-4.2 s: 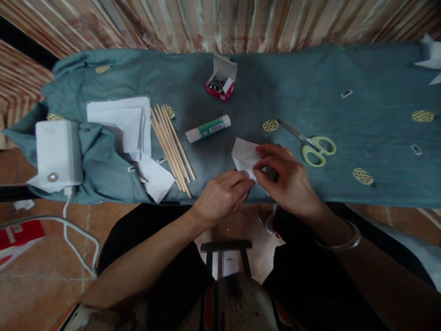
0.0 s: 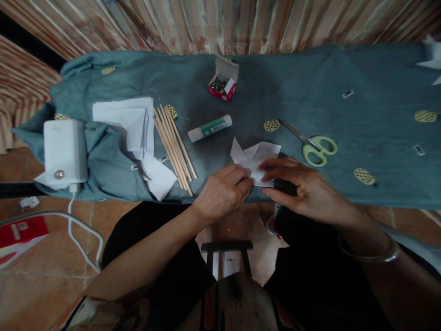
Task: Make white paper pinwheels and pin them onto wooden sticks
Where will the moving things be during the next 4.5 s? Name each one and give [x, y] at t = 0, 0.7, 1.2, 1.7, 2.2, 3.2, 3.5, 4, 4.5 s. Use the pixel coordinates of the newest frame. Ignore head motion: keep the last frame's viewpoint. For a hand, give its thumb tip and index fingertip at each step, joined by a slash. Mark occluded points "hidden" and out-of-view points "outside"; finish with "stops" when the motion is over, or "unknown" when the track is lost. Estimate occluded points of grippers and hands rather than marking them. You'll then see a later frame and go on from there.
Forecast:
left hand: [253, 187]/[251, 184] [250, 184]/[250, 181] [250, 184]/[254, 178] [249, 183]/[254, 178] [249, 183]/[253, 179] [249, 183]/[253, 179] [249, 183]/[253, 179] [250, 184]/[251, 181] [237, 172]/[242, 171]
right hand: [266, 187]/[261, 184] [262, 173]/[258, 174] [260, 171]/[257, 172] [260, 171]/[257, 174] [260, 172]/[257, 175] [259, 174]/[250, 168] [259, 178]/[242, 167] [262, 178]/[248, 169] [275, 161]/[272, 153]

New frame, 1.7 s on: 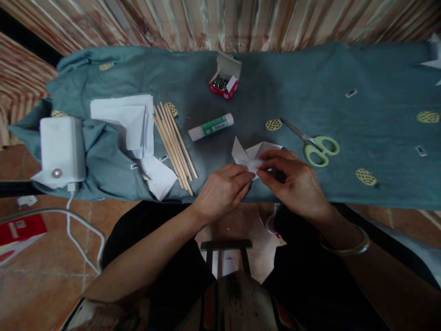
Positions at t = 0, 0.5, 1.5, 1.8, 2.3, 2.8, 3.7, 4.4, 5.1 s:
left hand: [251, 183]/[256, 178] [251, 183]/[255, 179] [251, 183]/[254, 179] [250, 183]/[255, 179] [251, 184]/[253, 181] [239, 172]/[243, 171] [253, 184]/[249, 183] [250, 186]/[249, 183] [251, 190]/[259, 178]
right hand: [262, 171]/[259, 174] [262, 172]/[258, 175] [261, 174]/[252, 168] [261, 178]/[244, 167] [264, 178]/[249, 169] [278, 161]/[274, 153] [277, 168]/[270, 168] [275, 176]/[267, 174] [262, 177]/[259, 176]

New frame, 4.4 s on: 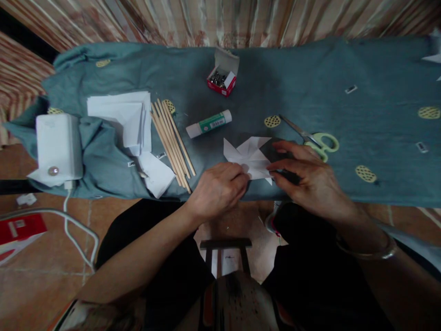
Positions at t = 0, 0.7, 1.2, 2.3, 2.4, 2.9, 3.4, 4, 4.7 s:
left hand: [248, 184]/[247, 180] [249, 188]/[257, 175] [249, 188]/[254, 183] [248, 186]/[254, 182] [247, 187]/[254, 182] [247, 187]/[254, 183] [249, 186]/[254, 183] [250, 186]/[251, 185] [250, 186]/[249, 185]
right hand: [273, 173]/[266, 171] [261, 175]/[257, 173] [258, 172]/[255, 171] [256, 173]/[253, 173] [256, 173]/[251, 173] [256, 172]/[252, 172] [256, 176]/[245, 170] [260, 175]/[245, 169] [253, 178]/[240, 166]

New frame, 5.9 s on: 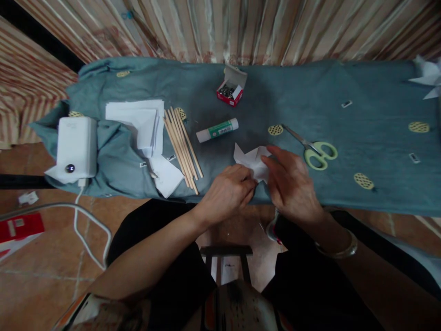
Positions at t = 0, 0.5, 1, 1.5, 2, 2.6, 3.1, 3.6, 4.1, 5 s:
white paper pinwheel: [253, 164] [255, 167] [257, 158] [257, 163] [260, 165] [264, 166] [265, 167] [265, 168] [262, 166] [256, 132]
left hand: [256, 188]/[253, 189] [250, 176]/[253, 175] [251, 162]/[235, 132] [257, 163]/[252, 167] [261, 164]/[258, 167] [263, 169]/[260, 171] [266, 172]/[261, 172] [266, 173]/[262, 175] [262, 168]/[258, 170] [261, 135]/[255, 137]
right hand: [268, 176]/[256, 159] [266, 172]/[272, 147] [272, 163]/[279, 140] [278, 171]/[283, 144] [272, 181]/[269, 181] [273, 176]/[270, 178] [272, 174]/[268, 177] [272, 174]/[268, 177] [271, 177]/[270, 176] [266, 150]/[265, 143]

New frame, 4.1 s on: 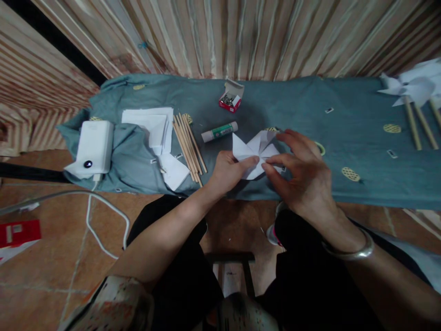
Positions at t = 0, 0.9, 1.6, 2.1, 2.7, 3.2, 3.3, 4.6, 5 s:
white paper pinwheel: [259, 157] [253, 127] [256, 126] [246, 124] [174, 96] [167, 94] [168, 94] [196, 97] [222, 102]
left hand: [260, 159]/[256, 162] [257, 129]/[253, 133] [258, 127]/[256, 133] [248, 126]/[246, 130] [178, 99]/[179, 103] [169, 97]/[170, 112] [170, 98]/[170, 113] [199, 97]/[199, 100] [224, 104]/[221, 108]
right hand: [267, 165]/[267, 165] [262, 141]/[261, 137] [263, 136]/[265, 138] [256, 150]/[255, 150] [255, 138]/[252, 139] [228, 99]/[227, 101] [225, 103]/[227, 103] [234, 86]/[229, 92] [258, 151]/[254, 153]

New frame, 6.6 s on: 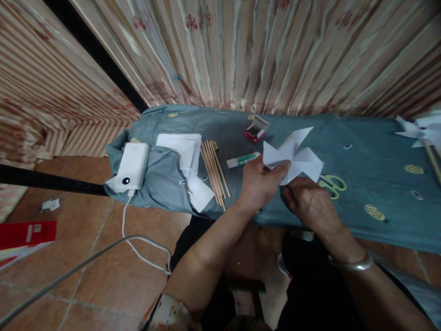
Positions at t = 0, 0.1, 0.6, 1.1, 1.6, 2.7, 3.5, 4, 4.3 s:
white paper pinwheel: [291, 160] [289, 158] [279, 152] [281, 157] [302, 172] [306, 179] [303, 179] [306, 183] [309, 185]
left hand: [289, 162]/[290, 166] [287, 161]/[287, 165] [280, 156]/[278, 156] [281, 159]/[280, 161] [302, 176]/[299, 181] [309, 184]/[308, 185] [308, 184]/[303, 187] [308, 189]/[305, 185] [319, 190]/[310, 188]
right hand: [286, 188]/[280, 190] [286, 189]/[279, 189] [284, 186]/[282, 189] [287, 190]/[281, 193] [321, 188]/[316, 187] [314, 186]/[315, 187] [311, 186]/[311, 186] [312, 190]/[313, 191] [315, 190]/[315, 191]

